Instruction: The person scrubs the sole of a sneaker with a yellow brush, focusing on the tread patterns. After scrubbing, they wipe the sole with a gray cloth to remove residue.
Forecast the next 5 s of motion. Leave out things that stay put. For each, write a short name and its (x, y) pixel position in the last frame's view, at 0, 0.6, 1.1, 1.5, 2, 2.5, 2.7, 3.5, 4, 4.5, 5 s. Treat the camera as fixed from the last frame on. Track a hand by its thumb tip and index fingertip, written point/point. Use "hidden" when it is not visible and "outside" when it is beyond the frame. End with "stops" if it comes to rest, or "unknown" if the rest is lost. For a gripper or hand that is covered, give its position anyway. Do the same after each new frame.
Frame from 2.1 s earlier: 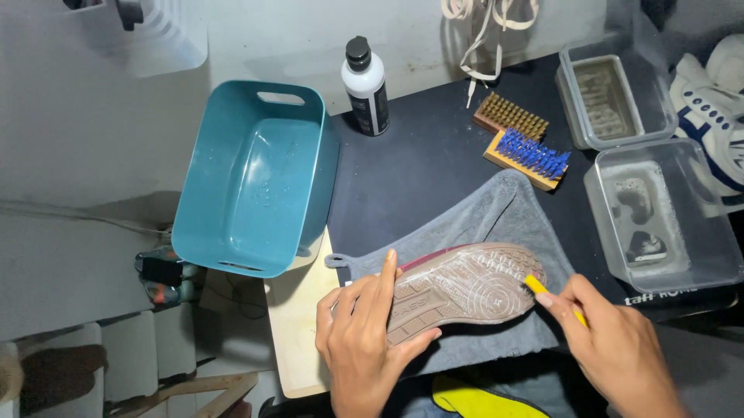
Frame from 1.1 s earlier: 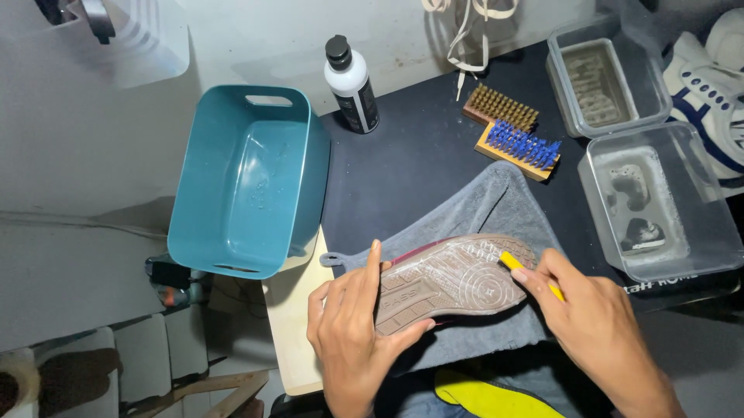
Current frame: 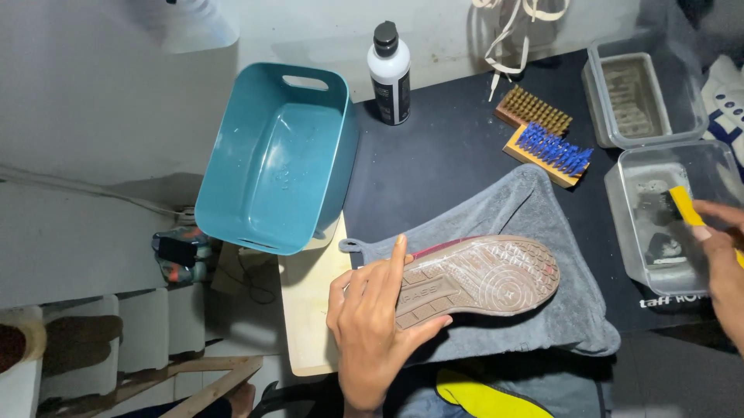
maroon sneaker with brown sole: (458, 281) (444, 271) (441, 277) (440, 275) (447, 277) (444, 277) (441, 277) (441, 274) (444, 274) (445, 273) (449, 268)
yellow long-handled brush: (723, 242) (499, 304) (532, 332) (516, 304) (499, 276) (511, 257) (510, 285) (539, 340) (536, 322) (512, 309) (494, 305)
left hand: (458, 312)/(401, 241) (451, 301)/(412, 252) (450, 305)/(410, 253) (450, 304)/(410, 252) (452, 306)/(413, 252) (456, 312)/(401, 234) (454, 311)/(395, 230) (455, 307)/(391, 228) (455, 309)/(393, 231) (455, 306)/(394, 228) (455, 304)/(399, 234)
right hand: (696, 227)/(692, 203) (484, 305)/(459, 263) (527, 336)/(494, 291) (506, 305)/(479, 266) (482, 273)/(460, 234) (495, 250)/(475, 213) (498, 284)/(475, 243) (528, 338)/(498, 297) (518, 332)/(491, 292) (491, 319)/(467, 277) (472, 318)/(444, 279)

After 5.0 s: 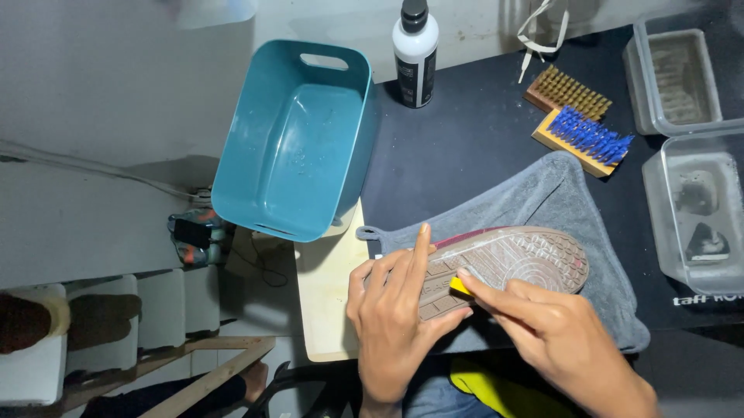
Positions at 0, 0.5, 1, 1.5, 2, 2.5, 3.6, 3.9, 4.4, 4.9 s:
yellow long-handled brush: (520, 305) (521, 310) (546, 296) (578, 277) (593, 268) (597, 268) (566, 304) (584, 315) (571, 301) (535, 298)
left hand: (481, 305)/(423, 231) (480, 312)/(422, 232) (481, 304)/(422, 230) (482, 302)/(420, 230) (483, 301)/(421, 229) (483, 302)/(420, 229) (482, 303)/(418, 226) (472, 310)/(424, 226) (474, 304)/(419, 223) (448, 311)/(417, 222)
right hand: (496, 317)/(468, 277) (493, 321)/(458, 298) (499, 308)/(496, 297) (524, 289)/(519, 279) (541, 280)/(536, 272) (537, 279)/(533, 275) (517, 309)/(515, 306) (533, 310)/(533, 307) (516, 314)/(513, 303) (485, 314)/(486, 307)

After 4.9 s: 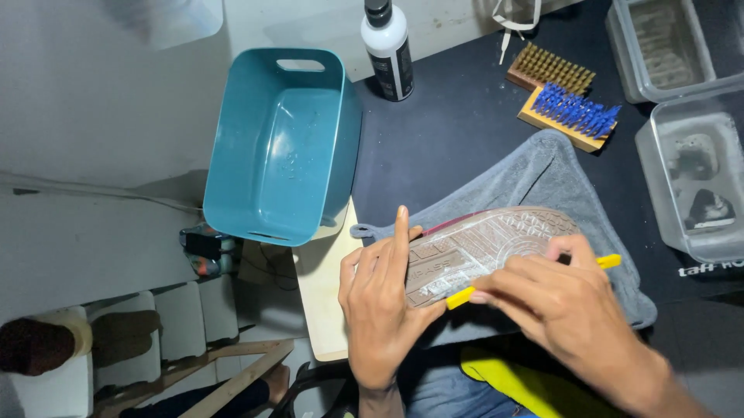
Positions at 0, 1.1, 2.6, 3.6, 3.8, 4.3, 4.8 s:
yellow long-handled brush: (529, 279) (548, 302) (536, 287) (497, 261) (546, 293) (515, 264) (481, 248)
left hand: (443, 298)/(403, 212) (469, 293)/(409, 216) (466, 290)/(391, 222) (460, 291)/(396, 227) (466, 284)/(395, 228) (463, 288)/(393, 232) (457, 295)/(392, 234)
right hand: (480, 298)/(481, 291) (494, 300)/(503, 300) (498, 282)/(522, 284) (462, 253)/(491, 258) (504, 284)/(532, 288) (468, 267)/(497, 267) (426, 266)/(451, 271)

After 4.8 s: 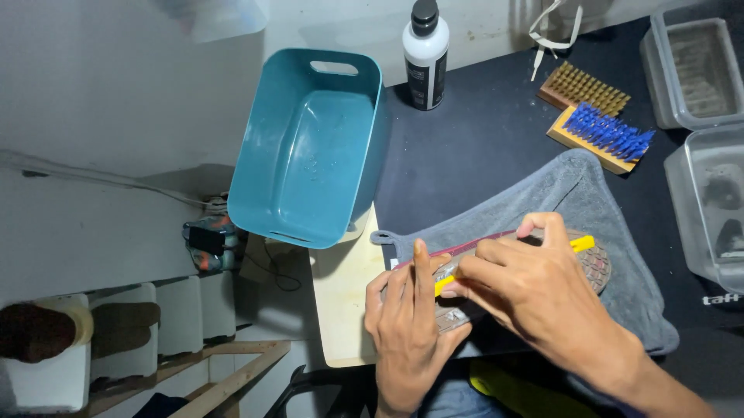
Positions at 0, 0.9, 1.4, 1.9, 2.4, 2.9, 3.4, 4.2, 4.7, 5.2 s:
yellow long-handled brush: (509, 265) (572, 259) (564, 258) (559, 271) (539, 270) (515, 266) (528, 270) (539, 272) (527, 254) (534, 247)
left hand: (479, 310)/(421, 245) (490, 297)/(424, 247) (493, 298)/(423, 248) (492, 300)/(425, 248) (493, 303)/(427, 248) (481, 310)/(425, 249) (469, 305)/(429, 248) (485, 310)/(423, 258) (494, 313)/(417, 295) (489, 317)/(410, 317)
right hand: (453, 279)/(477, 285) (519, 277)/(541, 275) (508, 275)/(532, 274) (513, 281)/(530, 282) (490, 286)/(523, 284) (455, 285)/(494, 286) (464, 290)/(497, 285) (481, 282)/(522, 286) (472, 276)/(501, 274) (477, 275)/(495, 270)

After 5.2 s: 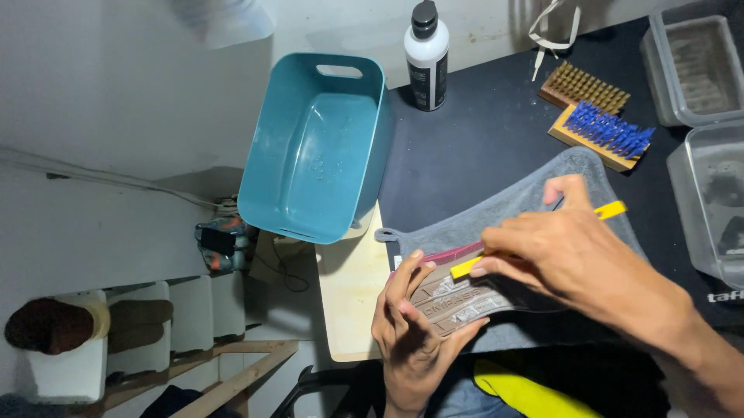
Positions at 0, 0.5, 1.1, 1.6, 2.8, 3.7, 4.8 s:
maroon sneaker with brown sole: (486, 284) (484, 280) (488, 278) (489, 271) (498, 278) (526, 284) (504, 286)
yellow long-handled brush: (532, 240) (581, 226) (587, 240) (536, 285) (558, 214) (509, 165) (489, 158)
gray cloth: (529, 204) (529, 204) (529, 204) (529, 204) (529, 204) (529, 204) (591, 232)
left hand: (489, 309)/(409, 304) (489, 320)/(396, 301) (489, 316)/(390, 286) (490, 310)/(399, 243) (494, 313)/(413, 241) (489, 323)/(412, 266) (469, 333)/(348, 258)
right hand: (477, 268)/(495, 264) (525, 254)/(555, 249) (526, 255)/(557, 250) (492, 272)/(517, 279) (508, 208)/(537, 219) (566, 174)/(553, 161) (577, 212)/(568, 204)

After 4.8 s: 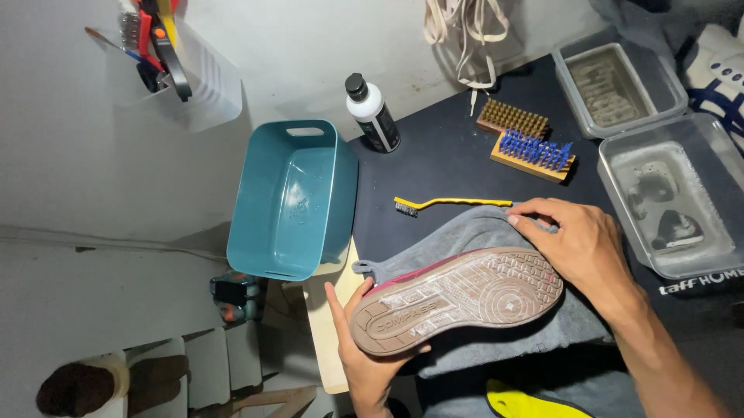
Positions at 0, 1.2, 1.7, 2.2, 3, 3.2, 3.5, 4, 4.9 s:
maroon sneaker with brown sole: (458, 296) (427, 334) (434, 350) (430, 351) (412, 343) (420, 347) (426, 351) (415, 351) (420, 344)
gray cloth: (488, 236) (450, 266) (441, 302) (451, 283) (433, 290) (435, 296) (470, 303) (457, 304) (464, 270)
left hand: (430, 343)/(318, 287) (372, 370)/(352, 289) (402, 365)/(390, 283) (402, 366)/(386, 287) (401, 361)/(385, 284) (403, 364)/(387, 285) (402, 364)/(386, 285) (383, 362)/(360, 260) (371, 307)/(375, 277)
right hand: (516, 221)/(511, 215) (481, 252)/(477, 253) (430, 312)/(420, 298) (434, 282)/(436, 278) (414, 306)/(411, 303) (427, 313)/(421, 303) (480, 321)/(475, 309) (463, 320)/(460, 308) (501, 257)/(500, 256)

